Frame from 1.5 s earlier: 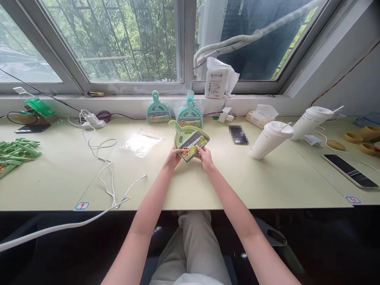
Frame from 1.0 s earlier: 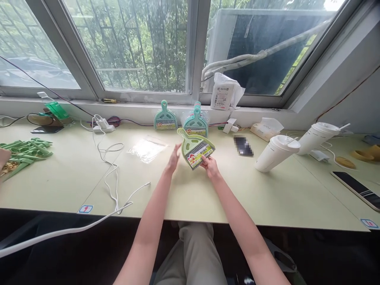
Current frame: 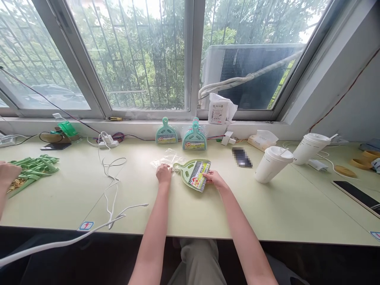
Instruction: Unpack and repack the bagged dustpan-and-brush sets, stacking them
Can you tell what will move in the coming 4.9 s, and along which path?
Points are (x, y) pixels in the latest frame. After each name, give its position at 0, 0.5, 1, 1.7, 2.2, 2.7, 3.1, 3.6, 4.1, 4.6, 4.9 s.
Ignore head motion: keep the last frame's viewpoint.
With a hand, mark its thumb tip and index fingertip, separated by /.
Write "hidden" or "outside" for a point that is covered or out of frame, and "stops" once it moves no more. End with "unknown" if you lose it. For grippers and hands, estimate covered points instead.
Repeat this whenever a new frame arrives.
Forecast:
green dustpan-and-brush set: (195, 174) (192, 173) (194, 172) (197, 162) (199, 162) (198, 162) (198, 166) (197, 164) (196, 161) (200, 156) (198, 161)
clear plastic bag: (167, 162) (165, 158) (174, 154) (187, 152) (191, 151) (181, 147) (173, 149) (184, 155) (189, 150) (191, 147) (189, 152)
left hand: (170, 167)/(170, 167) (167, 164)/(167, 164) (179, 165)/(183, 165) (189, 165)/(186, 159) (189, 164)/(190, 160) (177, 159)/(178, 154) (167, 159)/(166, 154) (186, 166)/(189, 161) (188, 166)/(190, 161) (195, 169)/(198, 164) (189, 164)/(191, 158)
right hand: (201, 173)/(201, 172) (197, 173)/(197, 173) (200, 172)/(201, 171) (202, 166)/(203, 167) (203, 167)/(204, 166) (202, 167)/(204, 166) (203, 169)/(204, 167) (201, 168)/(202, 168) (201, 167)/(202, 165) stops

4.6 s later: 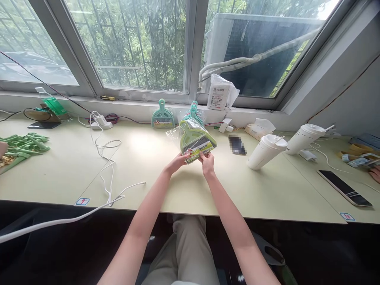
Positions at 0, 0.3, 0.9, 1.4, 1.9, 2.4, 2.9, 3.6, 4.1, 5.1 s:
green dustpan-and-brush set: (196, 142) (194, 146) (194, 145) (199, 143) (194, 145) (196, 145) (198, 147) (195, 143) (177, 154) (196, 144)
clear plastic bag: (187, 131) (184, 136) (187, 138) (191, 136) (194, 138) (196, 140) (198, 143) (195, 137) (182, 151) (195, 144)
left hand: (190, 154)/(193, 149) (184, 148)/(187, 143) (189, 153)/(194, 151) (194, 156)/(195, 150) (190, 152)/(186, 141) (192, 156)/(187, 142) (192, 159)/(190, 145) (191, 159)/(194, 153) (184, 150)/(191, 148) (188, 153)/(188, 147)
right hand: (200, 150)/(201, 150) (198, 152)/(199, 150) (198, 151)/(202, 149) (202, 151)/(205, 149) (198, 152)/(202, 149) (204, 148)/(204, 149) (211, 147)/(209, 149) (202, 150)/(205, 148) (188, 157)/(188, 155) (201, 152)/(202, 151)

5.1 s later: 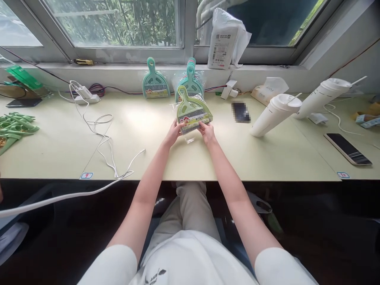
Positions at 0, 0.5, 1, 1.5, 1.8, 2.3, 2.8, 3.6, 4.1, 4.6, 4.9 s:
green dustpan-and-brush set: (194, 113) (196, 113) (194, 114) (193, 113) (192, 114) (183, 111) (185, 119) (192, 121) (196, 110) (197, 113) (198, 113)
clear plastic bag: (192, 113) (195, 111) (194, 114) (193, 114) (192, 115) (184, 113) (185, 120) (192, 121) (196, 110) (197, 113) (198, 113)
left hand: (186, 124)/(185, 117) (188, 123)/(188, 117) (186, 125)/(185, 117) (185, 125)/(183, 116) (185, 126)/(184, 115) (176, 121)/(180, 117) (176, 125)/(180, 122) (185, 131)/(187, 127) (184, 122)/(176, 111) (185, 126)/(185, 126) (187, 123)/(190, 124)
right hand: (199, 121)/(201, 120) (202, 121)/(204, 120) (206, 119)/(204, 120) (203, 119)/(203, 120) (204, 119)/(203, 120) (220, 117)/(220, 112) (206, 119)/(204, 119) (206, 123)/(207, 118) (210, 120)/(211, 119) stops

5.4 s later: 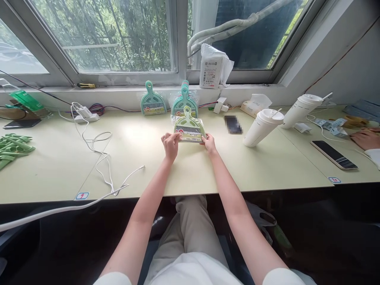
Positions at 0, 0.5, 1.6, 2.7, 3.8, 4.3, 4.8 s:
green dustpan-and-brush set: (189, 129) (186, 126) (183, 120) (184, 110) stops
clear plastic bag: (189, 129) (186, 126) (183, 120) (184, 110) stops
teal dustpan: (153, 102) (153, 102) (153, 102) (153, 102) (155, 105) (130, 122) (175, 133)
teal hand brush: (153, 101) (153, 101) (153, 101) (153, 101) (155, 104) (129, 122) (173, 131)
colorful label card: (154, 111) (154, 111) (154, 111) (154, 111) (159, 114) (141, 126) (180, 142)
clear plastic bag: (153, 103) (153, 103) (153, 103) (153, 103) (156, 106) (132, 123) (176, 134)
left hand: (180, 136)/(183, 135) (173, 132)/(159, 124) (171, 127)/(171, 123) (165, 111)/(156, 106) (155, 112)/(147, 109) (134, 129)/(129, 127) (172, 140)/(170, 136)
right hand: (201, 135)/(202, 134) (199, 134)/(201, 133) (195, 127)/(195, 125) (191, 113)/(198, 103) (198, 110)/(206, 105) (201, 113)/(206, 109) (175, 140)/(175, 143)

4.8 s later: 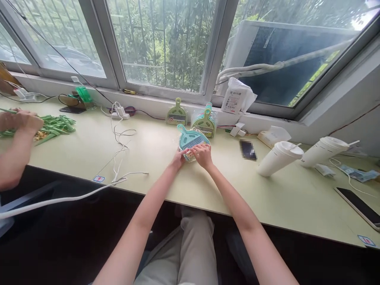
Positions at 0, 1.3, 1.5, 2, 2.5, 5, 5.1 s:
teal dustpan: (192, 143) (201, 149) (202, 151) (198, 157) (201, 157) (192, 156) (189, 154)
teal hand brush: (191, 141) (200, 149) (201, 150) (197, 157) (199, 157) (217, 156) (218, 153)
colorful label card: (195, 153) (210, 155) (212, 157) (210, 166) (213, 166) (241, 169) (241, 169)
clear plastic bag: (193, 144) (203, 150) (202, 151) (192, 150) (186, 156) (156, 144) (156, 144)
left hand: (188, 149)/(186, 145) (194, 151)/(193, 154) (191, 147)/(190, 149) (185, 142)/(183, 143) (182, 147)/(182, 147) (185, 147)/(186, 151) (180, 146)/(180, 150)
right hand: (192, 150)/(190, 152) (207, 151)/(210, 148) (209, 150)/(211, 148) (206, 156)/(206, 150) (208, 156)/(208, 150) (216, 146)/(208, 147) (222, 147)/(215, 149)

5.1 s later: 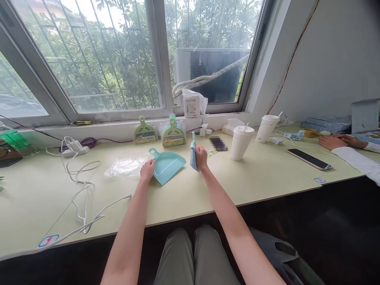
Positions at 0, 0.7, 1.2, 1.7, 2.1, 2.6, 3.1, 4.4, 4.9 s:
teal dustpan: (167, 166) (170, 171) (169, 171) (186, 171) (186, 171) (184, 170) (185, 170) (166, 160) (165, 160)
teal hand brush: (194, 154) (198, 166) (196, 168) (184, 170) (184, 171) (182, 170) (183, 170) (166, 159) (164, 158)
colorful label card: (213, 152) (213, 152) (213, 152) (213, 152) (213, 152) (213, 152) (213, 152) (189, 158) (183, 162)
left hand: (156, 161)/(158, 165) (156, 163)/(157, 164) (157, 167)/(157, 167) (168, 169)/(171, 162) (168, 169)/(172, 162) (163, 168)/(170, 162) (163, 169)/(170, 167) (162, 162)/(161, 160) (161, 162)/(159, 160)
right hand: (195, 147)/(191, 152) (194, 153)/(197, 158) (190, 160)/(192, 160) (178, 165)/(179, 165) (177, 167)/(177, 166) (176, 167)/(177, 167) (176, 168)/(176, 167) (185, 161)/(184, 161) (183, 164)/(182, 163)

